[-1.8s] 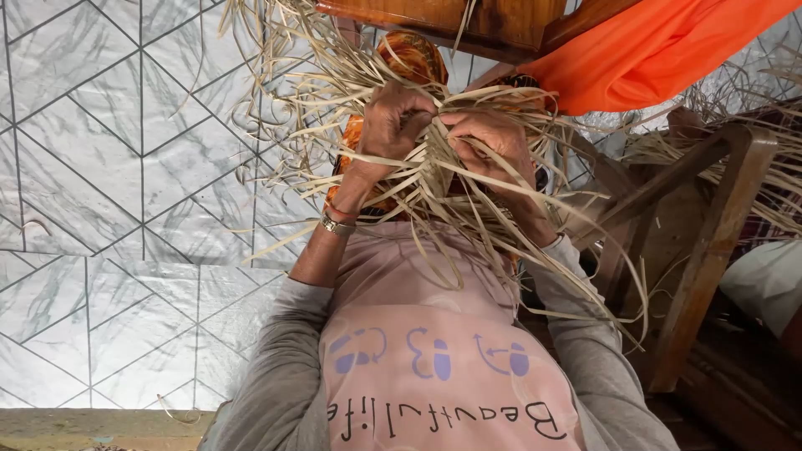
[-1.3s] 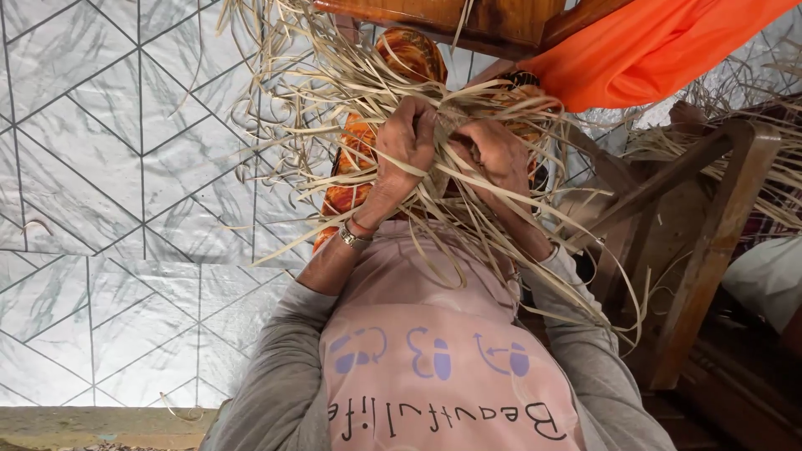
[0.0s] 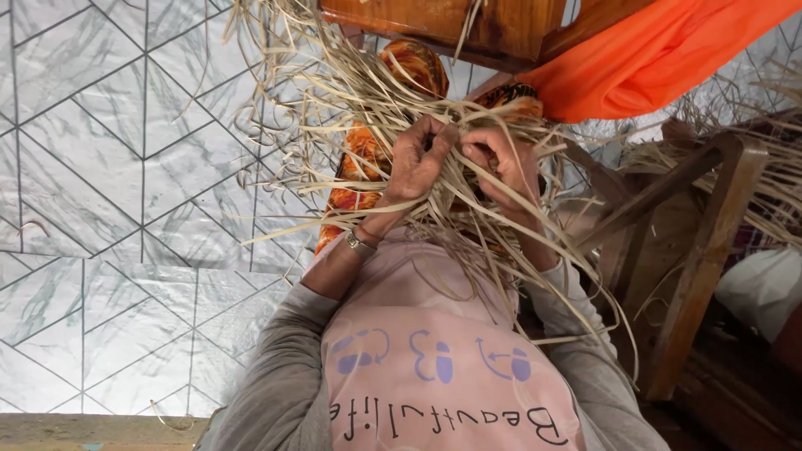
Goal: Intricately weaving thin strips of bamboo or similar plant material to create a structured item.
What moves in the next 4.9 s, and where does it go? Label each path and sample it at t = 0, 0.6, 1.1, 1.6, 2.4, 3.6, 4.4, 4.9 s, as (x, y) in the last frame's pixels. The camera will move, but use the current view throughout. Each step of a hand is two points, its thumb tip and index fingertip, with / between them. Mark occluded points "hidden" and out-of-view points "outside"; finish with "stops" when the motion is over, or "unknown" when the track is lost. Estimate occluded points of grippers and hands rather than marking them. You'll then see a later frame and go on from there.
partly woven palm-strip piece: (451, 169) (458, 184) (451, 173) (455, 169) (458, 172) (445, 157) stops
left hand: (444, 129)/(452, 143) (454, 140)/(455, 143) (449, 143)/(450, 144) (448, 144)/(454, 143) (451, 140)/(454, 145) (422, 111)/(404, 108) (436, 116)/(432, 121) (432, 124)/(438, 120)
right hand: (468, 143)/(463, 135) (469, 126)/(452, 113) (435, 118)/(433, 111) (447, 123)/(452, 120) (458, 134)/(463, 139) (491, 126)/(492, 109) (458, 120)/(444, 103) (447, 116)/(446, 108)

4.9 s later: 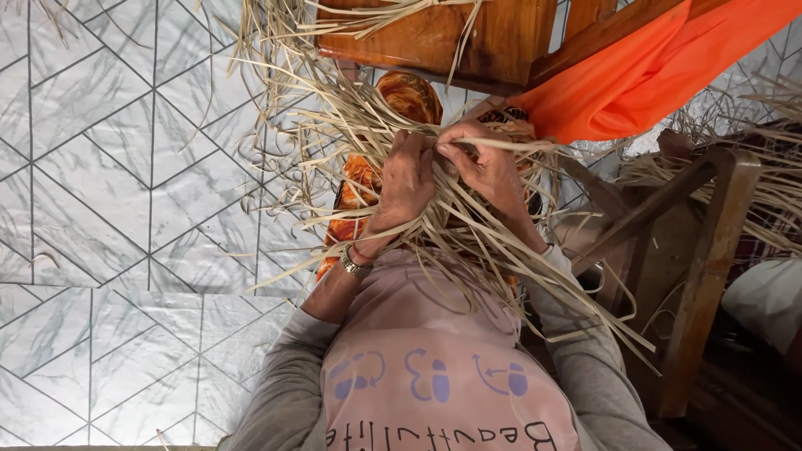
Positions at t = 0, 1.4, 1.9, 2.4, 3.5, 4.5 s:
partly woven palm-strip piece: (441, 188) (454, 197) (450, 196) (448, 203) (450, 198) (431, 193)
left hand: (426, 153)/(432, 149) (445, 159)/(443, 160) (436, 156)/(440, 161) (448, 150)/(445, 157) (455, 145)/(453, 161) (434, 138)/(437, 147)
right hand: (439, 147)/(437, 140) (455, 150)/(449, 150) (467, 160)/(462, 158) (457, 175)/(453, 162) (480, 245)/(481, 253) (526, 337)/(521, 333)

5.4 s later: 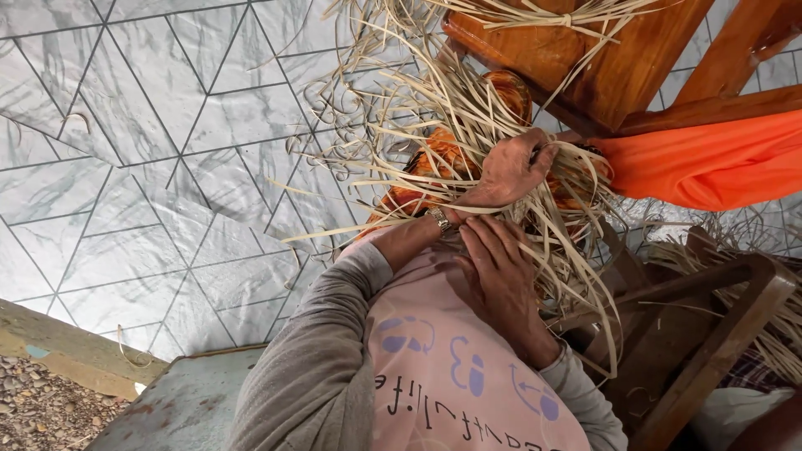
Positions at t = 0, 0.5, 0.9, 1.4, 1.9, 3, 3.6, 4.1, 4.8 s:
single long palm strip: hidden hidden hidden hidden hidden (583, 148) (657, 155) (602, 150) (484, 133)
left hand: (552, 149)/(546, 153) (552, 150)/(548, 150) (549, 145)/(540, 148) (370, 60)/(358, 69) (374, 145)/(376, 143) (507, 179)/(510, 204) (369, 112)/(382, 109) (265, 60)/(267, 53) (167, 41)/(186, 85)
right hand: (455, 257)/(460, 229) (491, 234)/(523, 195) (520, 236)/(531, 219) (525, 244)/(534, 232) (522, 260)/(526, 241) (536, 164)/(518, 156) outside outside (800, 227)/(787, 225)

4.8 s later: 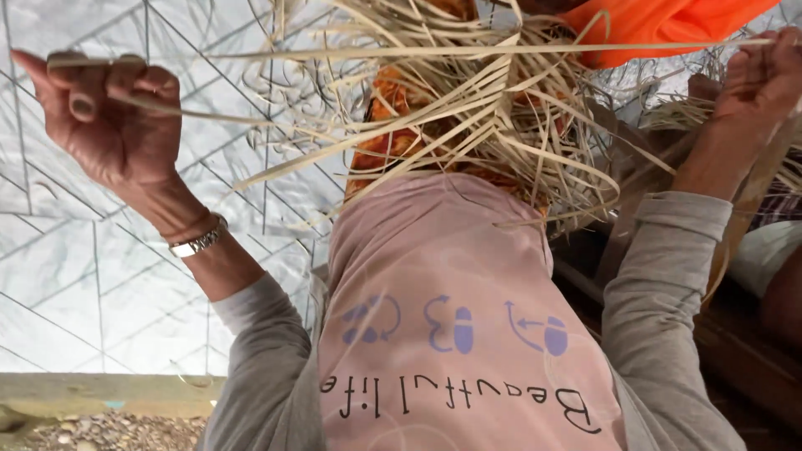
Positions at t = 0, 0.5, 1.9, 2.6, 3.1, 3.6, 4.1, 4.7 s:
single long palm strip: (414, 51) (411, 65) (591, 230) (409, 149) (395, 111) (431, 202) (441, 231) (451, 298)
left hand: (25, 70)/(70, 112) (50, 89)/(59, 91) (483, 215)/(476, 232) (341, 178)/(343, 188) (364, 137)/(369, 142) (432, 211)/(412, 210) (446, 233)/(446, 227) (439, 294)/(446, 293)

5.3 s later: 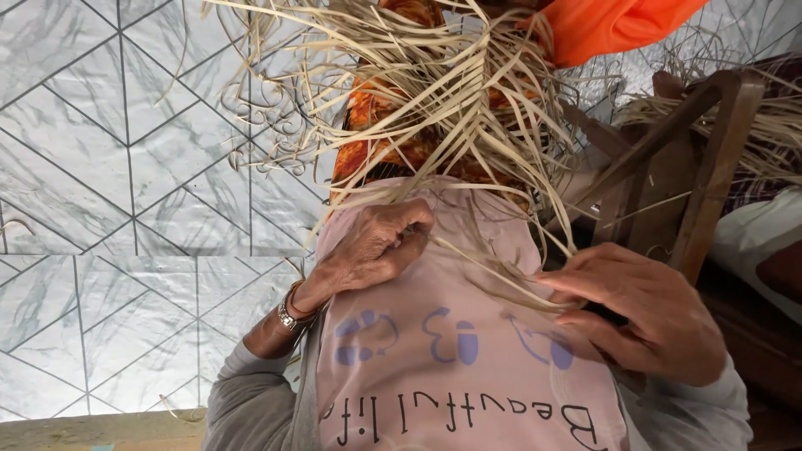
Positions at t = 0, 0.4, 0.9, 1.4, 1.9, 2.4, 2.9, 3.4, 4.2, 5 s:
single long palm strip: (501, 269) (594, 227) (620, 212) (643, 195) (617, 190) (524, 178) outside outside outside outside
left hand: (413, 237)/(415, 241) (401, 216)/(410, 214) (362, 197)/(369, 194) (289, 151)/(257, 98) (449, 227)/(477, 206) (215, 168)/(205, 166) outside outside outside outside
right hand: (563, 319)/(543, 273) (647, 345)/(641, 283) (680, 335)/(662, 294) (746, 228)/(711, 211) (642, 176)/(634, 164) unknown

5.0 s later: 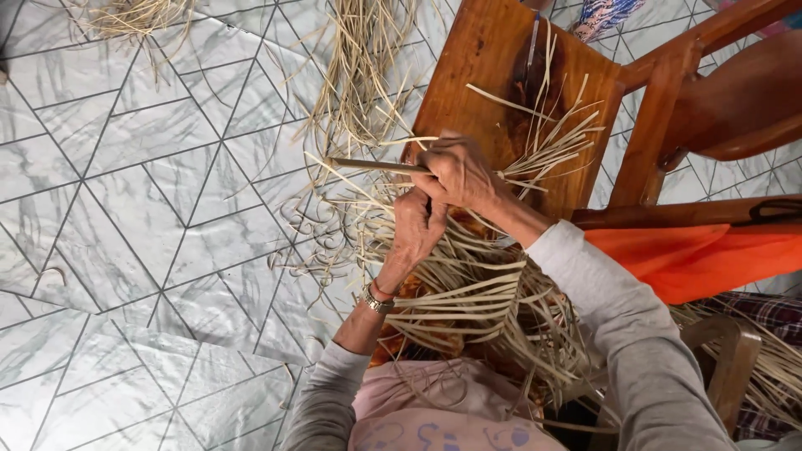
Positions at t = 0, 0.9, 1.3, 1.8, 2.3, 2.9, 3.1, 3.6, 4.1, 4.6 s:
single long palm strip: (407, 142) (473, 221) (413, 243) (426, 216) (451, 216) (372, 250) (377, 264) (428, 193) (430, 174) (406, 192)
flat bamboo stick: (395, 167) (531, 63) (441, 208) (451, 98) (452, 124) (452, 165) (422, 174) (461, 166) (501, 159) (540, 151)
left hand: (435, 199)/(439, 205) (403, 340)/(394, 369) (398, 253)/(408, 274) (406, 272)/(398, 295) (337, 352)/(333, 373) (373, 249)/(382, 240) (414, 253)/(421, 244) (349, 297)/(368, 299) (176, 294)/(190, 290) (342, 263)/(359, 268)
right hand: (411, 166)/(434, 176) (527, 64)/(523, 20) (427, 205)/(427, 202) (435, 120)/(453, 149) unknown

